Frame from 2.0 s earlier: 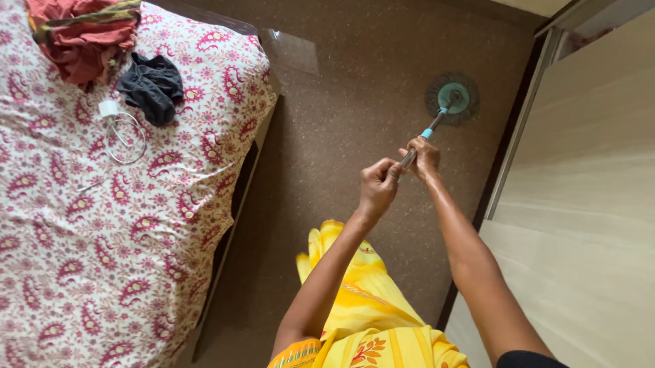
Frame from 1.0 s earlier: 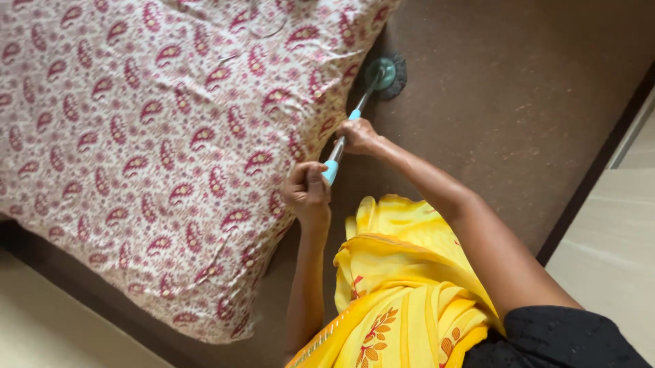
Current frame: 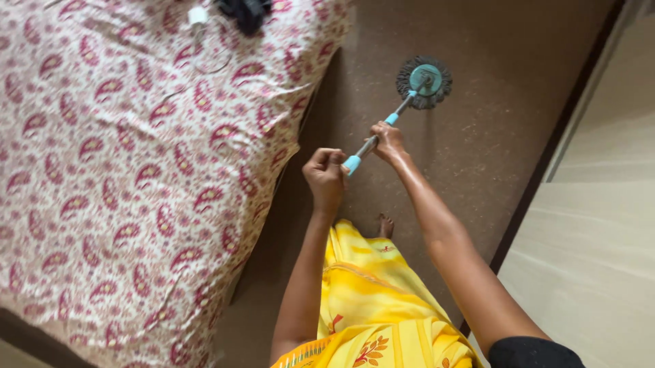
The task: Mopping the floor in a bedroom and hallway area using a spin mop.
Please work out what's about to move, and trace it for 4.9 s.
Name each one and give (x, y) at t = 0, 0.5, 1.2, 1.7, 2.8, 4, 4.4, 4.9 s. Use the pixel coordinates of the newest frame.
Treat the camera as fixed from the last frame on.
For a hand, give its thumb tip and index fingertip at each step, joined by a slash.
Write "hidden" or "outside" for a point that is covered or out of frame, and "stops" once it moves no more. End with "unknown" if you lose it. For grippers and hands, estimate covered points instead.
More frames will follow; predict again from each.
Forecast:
spin mop with teal head and metal handle: (392, 119) (529, 116) (541, 179) (482, 260) (464, 152) (211, 296) (238, 260) (337, 216)
left hand: (338, 151)/(342, 157) (495, 130)/(490, 139) (535, 133)/(519, 149) (481, 184)/(472, 202) (402, 166)/(414, 185) outside (175, 357)/(182, 344) (296, 285)/(299, 284)
right hand: (365, 140)/(374, 136) (481, 135)/(492, 135) (487, 157)/(498, 168) (449, 222)/(456, 226) (428, 161)/(429, 157) (224, 288)/(220, 286) (245, 259)/(252, 254) (324, 222)/(337, 217)

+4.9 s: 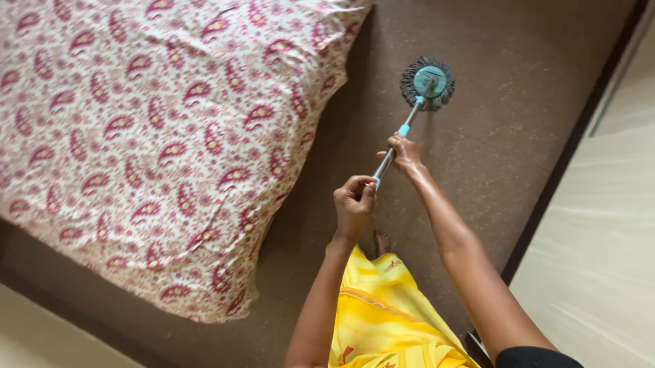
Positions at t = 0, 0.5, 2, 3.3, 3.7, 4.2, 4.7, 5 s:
spin mop with teal head and metal handle: (404, 130) (492, 155) (258, 280) (491, 261) (435, 251) (282, 295) (230, 367) (258, 307)
left hand: (374, 183)/(376, 183) (452, 184)/(454, 190) outside (454, 291)/(452, 298) (395, 316)/(399, 323) outside outside outside
right hand: (377, 154)/(391, 148) (451, 172)/(463, 171) (262, 275)/(261, 272) (456, 244)/(458, 244) (404, 240)/(411, 240) (290, 287)/(290, 285) (242, 338)/(241, 338) (265, 289)/(263, 287)

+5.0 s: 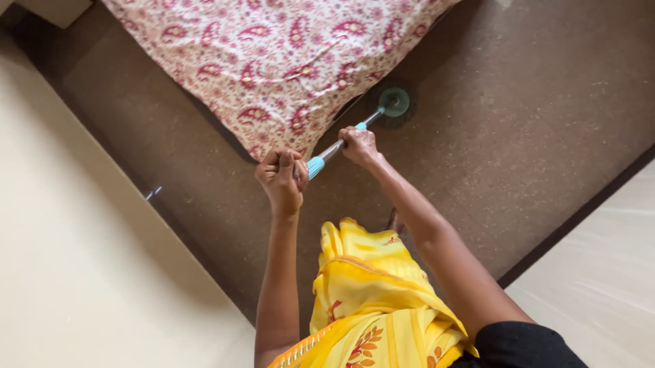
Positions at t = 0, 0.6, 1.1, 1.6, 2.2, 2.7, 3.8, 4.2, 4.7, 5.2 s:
spin mop with teal head and metal handle: (360, 127) (526, 105) (580, 160) (510, 167) (318, 169) (361, 191) (528, 287) (530, 339) (499, 326) (413, 253)
left hand: (288, 149)/(297, 160) (484, 122)/(483, 133) (541, 145)/(537, 157) (478, 170)/(474, 179) (225, 190)/(233, 199) (281, 208)/(288, 218) (507, 284)/(503, 288) (587, 300)/(576, 302) (503, 350)/(499, 350) (371, 311)/(376, 316)
right hand: (344, 143)/(343, 140) (480, 130)/(493, 127) (520, 169)/(533, 173) (463, 173)/(472, 175) (304, 178)/(305, 174) (343, 191)/(344, 188) (483, 255)/(488, 259) (476, 265)/(484, 272) (444, 266)/(451, 277) (381, 238)/(386, 237)

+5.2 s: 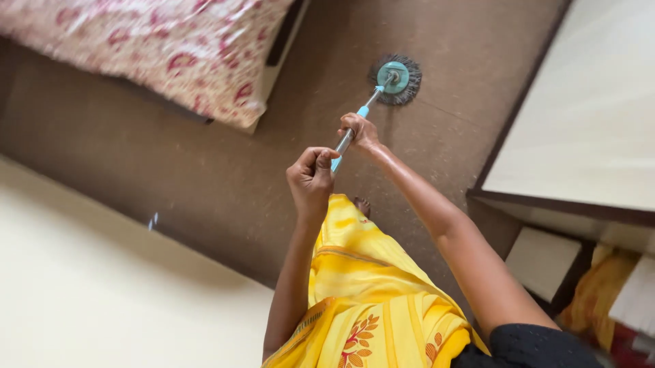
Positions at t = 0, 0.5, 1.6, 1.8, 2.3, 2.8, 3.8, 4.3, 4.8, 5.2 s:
spin mop with teal head and metal handle: (363, 111) (230, 197) (286, 196) (331, 179) (416, 166) (385, 186) (274, 231) (368, 237) (270, 229) (201, 226)
left hand: (326, 152)/(335, 158) (201, 269)/(214, 268) (189, 256)/(202, 260) (255, 223)/(265, 229) (353, 170)/(359, 179) (323, 211)/(332, 213) (128, 291)/(146, 292) (288, 235)/(295, 243) (159, 299)/(167, 292) (141, 319)/(153, 316)
right hand: (340, 132)/(345, 129) (242, 214)/(248, 205) (279, 198)/(280, 195) (311, 179)/(319, 178) (379, 163)/(391, 165) (352, 180)/(360, 181) (268, 218)/(269, 218) (348, 216)/(355, 221) (260, 218)/(266, 219) (213, 231)/(219, 227)

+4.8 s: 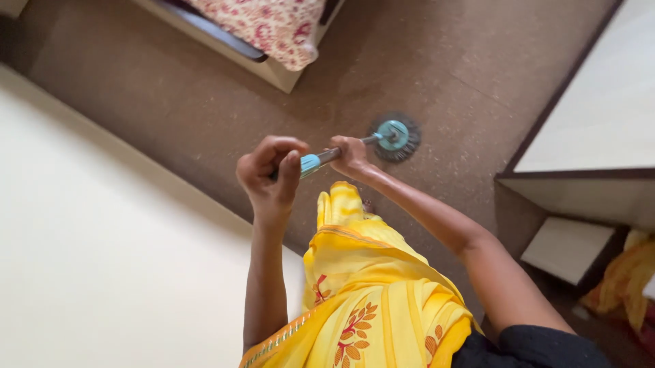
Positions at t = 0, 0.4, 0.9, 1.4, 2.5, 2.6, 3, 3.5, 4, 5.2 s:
spin mop with teal head and metal handle: (364, 141) (288, 136) (320, 80) (426, 43) (257, 159) (241, 172) (216, 152) (155, 69) (112, 49) outside
left hand: (297, 152)/(302, 150) (245, 196)/(254, 197) (273, 129)/(270, 124) (374, 59)/(375, 60) (173, 247)/(190, 236) (176, 267)/(190, 256) (199, 225)/(209, 218) (170, 87)/(169, 82) (118, 67)/(100, 69) (85, 2)/outside
right hand: (329, 152)/(335, 154) (279, 159)/(286, 156) (313, 112)/(312, 109) (404, 78)/(406, 75) (265, 185)/(263, 183) (256, 195)/(253, 192) (242, 169)/(240, 167) (196, 93)/(187, 89) (156, 67)/(154, 71) (102, 17)/(109, 21)

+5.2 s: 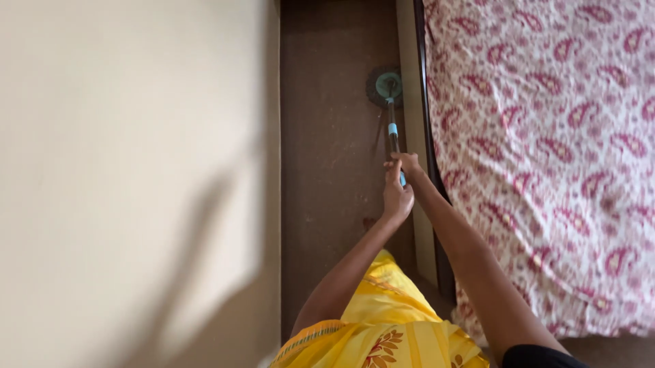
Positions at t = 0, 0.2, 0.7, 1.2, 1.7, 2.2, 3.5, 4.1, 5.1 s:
spin mop with teal head and metal handle: (393, 129) (392, 99) (389, 68) (382, 32) outside outside outside outside outside
left hand: (406, 181)/(398, 156) (408, 151)/(395, 129) (401, 114)/(393, 88) (392, 75)/(384, 50) (389, 15)/outside outside outside (349, 25)/(346, 6) (294, 33)/(287, 18)
right hand: (392, 150)/(392, 154) (391, 125)/(392, 131) (390, 99)/(388, 107) (384, 67)/(386, 75) (384, 11)/(383, 20) outside outside (351, 17)/(350, 22) (295, 37)/(298, 42)

